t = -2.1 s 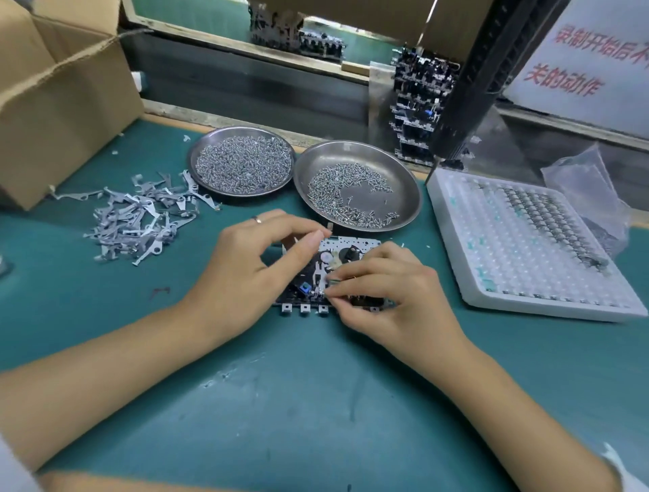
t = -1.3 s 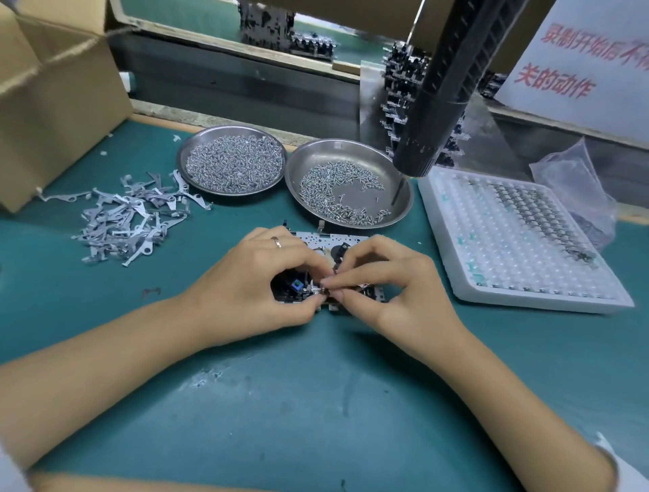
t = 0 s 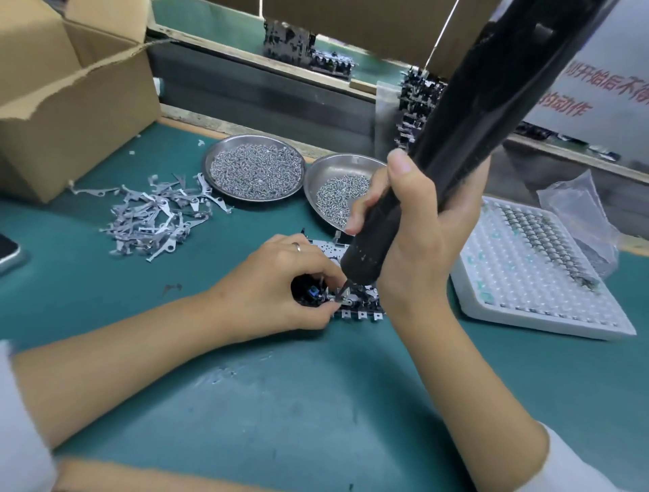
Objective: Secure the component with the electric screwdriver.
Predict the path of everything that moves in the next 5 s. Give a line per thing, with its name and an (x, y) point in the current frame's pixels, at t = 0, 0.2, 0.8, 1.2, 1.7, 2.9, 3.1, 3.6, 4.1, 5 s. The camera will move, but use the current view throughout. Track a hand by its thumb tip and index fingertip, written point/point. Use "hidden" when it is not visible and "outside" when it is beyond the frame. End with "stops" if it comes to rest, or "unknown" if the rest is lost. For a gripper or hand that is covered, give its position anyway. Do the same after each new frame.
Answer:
black electric screwdriver: (472, 117) (466, 121) (464, 121) (467, 120) (470, 121) (554, 22) stops
black and silver circuit board: (333, 281) (332, 281) (330, 282) (330, 282) (331, 282) (344, 280) (343, 280) (346, 281) (336, 277) (455, 380)
left hand: (338, 305)/(343, 289) (338, 304)/(343, 289) (341, 307)/(344, 289) (340, 306)/(345, 286) (339, 305)/(345, 294) (336, 301)/(342, 285) (338, 303)/(348, 285) (339, 298)/(322, 288) (342, 298)/(322, 284) (345, 282)/(338, 274)
right hand: (390, 156)/(422, 144) (384, 159)/(415, 154) (379, 167)/(418, 157) (379, 168)/(417, 157) (376, 163)/(422, 155) (388, 235)/(378, 227) (376, 247)/(366, 236) (373, 254)/(365, 237) (337, 268)/(326, 256) (409, 433)/(413, 412)

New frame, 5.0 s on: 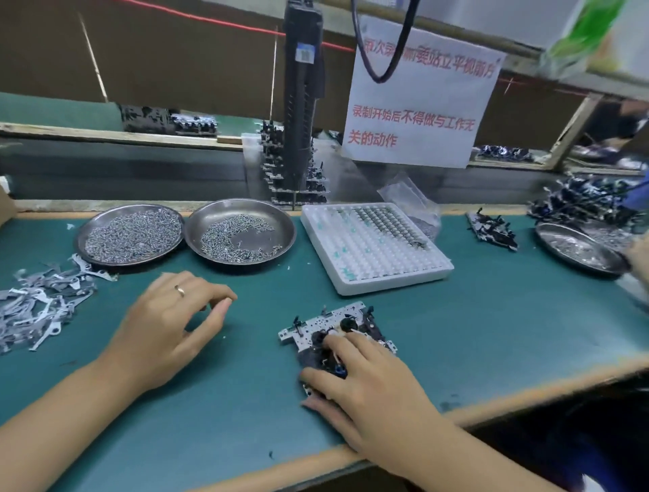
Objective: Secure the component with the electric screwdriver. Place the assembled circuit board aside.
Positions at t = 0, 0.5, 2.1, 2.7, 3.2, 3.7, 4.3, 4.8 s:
black and silver circuit board: (335, 343) (503, 290) hidden hidden hidden hidden hidden hidden
black and silver circuit board: hidden hidden hidden (202, 178) (211, 314) (216, 311) (213, 311) (217, 306)
right hand: (310, 395)/(315, 381) (481, 325)/(472, 300) (228, 271)/(227, 281) (254, 238)/(242, 224) (216, 337)/(208, 298) (220, 339)/(207, 303) (218, 340)/(208, 307) (226, 272)/(208, 265)

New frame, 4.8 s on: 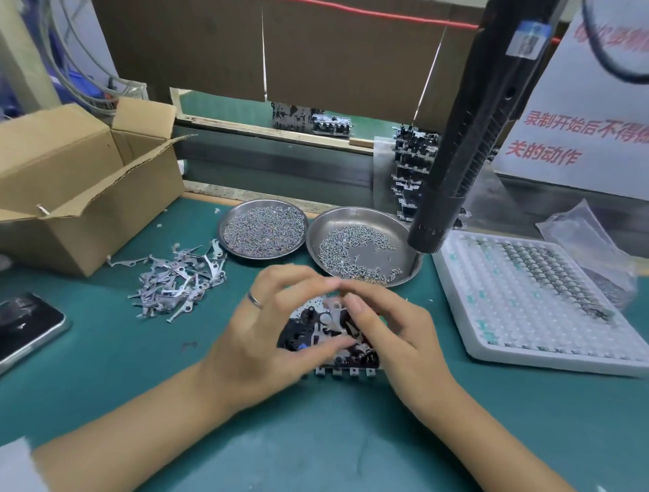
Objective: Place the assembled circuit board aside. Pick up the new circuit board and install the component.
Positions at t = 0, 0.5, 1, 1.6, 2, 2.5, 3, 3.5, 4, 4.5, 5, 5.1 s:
flat metal lever: (330, 304) (338, 309) (337, 302) (340, 313) (330, 335) (326, 349) stops
left hand: (347, 332)/(330, 268) (333, 314)/(336, 274) (328, 306)/(328, 299) (336, 336)/(326, 305) (337, 335)/(327, 336) (330, 347)/(320, 351) (327, 339)/(318, 346) (331, 347)/(324, 342) (330, 348)/(323, 350) (338, 349)/(325, 345) (327, 348)/(323, 350) (328, 350)/(324, 350)
right hand: (346, 300)/(327, 286) (341, 316)/(338, 299) (349, 299)/(345, 291) (347, 314)/(358, 299) (341, 338)/(334, 321) (329, 358)/(325, 331) (327, 367)/(323, 349) (339, 351)/(342, 354) (341, 348)/(342, 352) (341, 342)/(340, 343) (342, 346)/(343, 349) (344, 344)/(344, 349)

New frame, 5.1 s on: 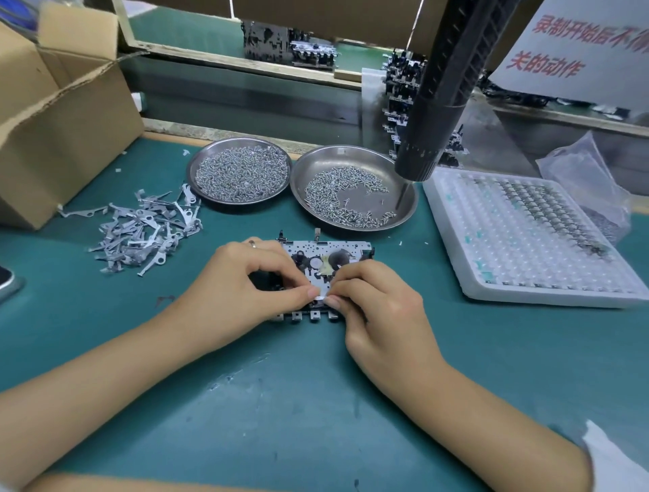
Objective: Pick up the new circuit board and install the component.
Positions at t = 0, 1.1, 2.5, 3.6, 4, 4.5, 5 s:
left hand: (320, 295)/(315, 297) (323, 299)/(319, 295) (324, 293)/(319, 296) (319, 271)/(325, 249) (261, 190)/(256, 171) (251, 177)/(252, 176) (238, 180)/(244, 171)
right hand: (336, 290)/(337, 295) (344, 263)/(341, 270) (335, 291)/(338, 294) (361, 247)/(354, 252) (357, 250)/(356, 246) (356, 250)/(349, 247) (367, 211)/(367, 217)

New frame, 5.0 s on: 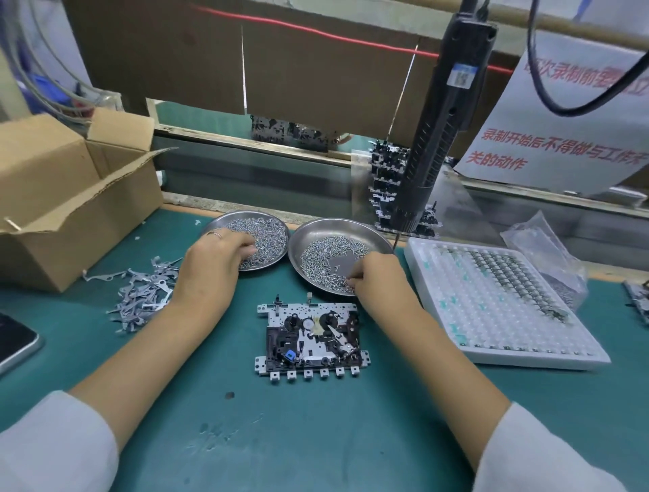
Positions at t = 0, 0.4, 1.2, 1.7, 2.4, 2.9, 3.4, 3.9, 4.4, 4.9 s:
small metal and green component: hidden hidden hidden hidden hidden hidden hidden hidden (438, 308) (347, 283)
left hand: (243, 249)/(249, 241) (265, 245)/(270, 235) (320, 271)/(322, 254) (322, 274)/(323, 259) (327, 280)/(328, 265) (307, 257)/(313, 242) (293, 252)/(295, 241) (297, 248)/(301, 239) (316, 263)/(321, 252) (336, 285)/(344, 270)
right hand: (355, 276)/(355, 281) (348, 261)/(342, 266) (323, 262)/(306, 261) (326, 262)/(308, 261) (325, 263)/(311, 263) (389, 280)/(387, 288) (525, 291)/(494, 279) (521, 285)/(497, 275) (435, 309)/(435, 305) (346, 292)/(352, 272)

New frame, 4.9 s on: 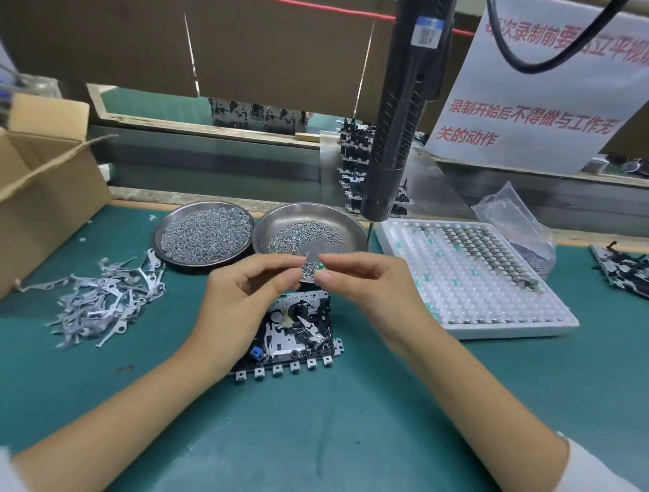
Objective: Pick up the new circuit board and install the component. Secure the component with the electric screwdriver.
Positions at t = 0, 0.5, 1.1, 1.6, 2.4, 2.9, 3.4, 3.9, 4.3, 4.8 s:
black electric screwdriver: (404, 96) (404, 96) (404, 96) (404, 96) (404, 96) (404, 96) (404, 96) (393, 86) (351, 131) (339, 174)
small metal and green component: (311, 270) (311, 275) (304, 275) (299, 283) (278, 351) stops
left hand: (300, 274)/(306, 256) (302, 279)/(308, 265) (302, 278)/(310, 266) (305, 288)/(307, 259) (248, 283)/(267, 295) (280, 358)/(284, 331) (284, 357)/(288, 339) (287, 361)/(291, 342) (286, 356)/(290, 337) (287, 358)/(284, 342)
right hand: (312, 280)/(317, 258) (312, 284)/(305, 262) (310, 279)/(302, 263) (304, 288)/(299, 276) (280, 354)/(276, 347) (285, 360)/(277, 342) (315, 309)/(302, 295) (342, 133)/(420, 83) (298, 164)/(329, 158) (282, 217)/(311, 206)

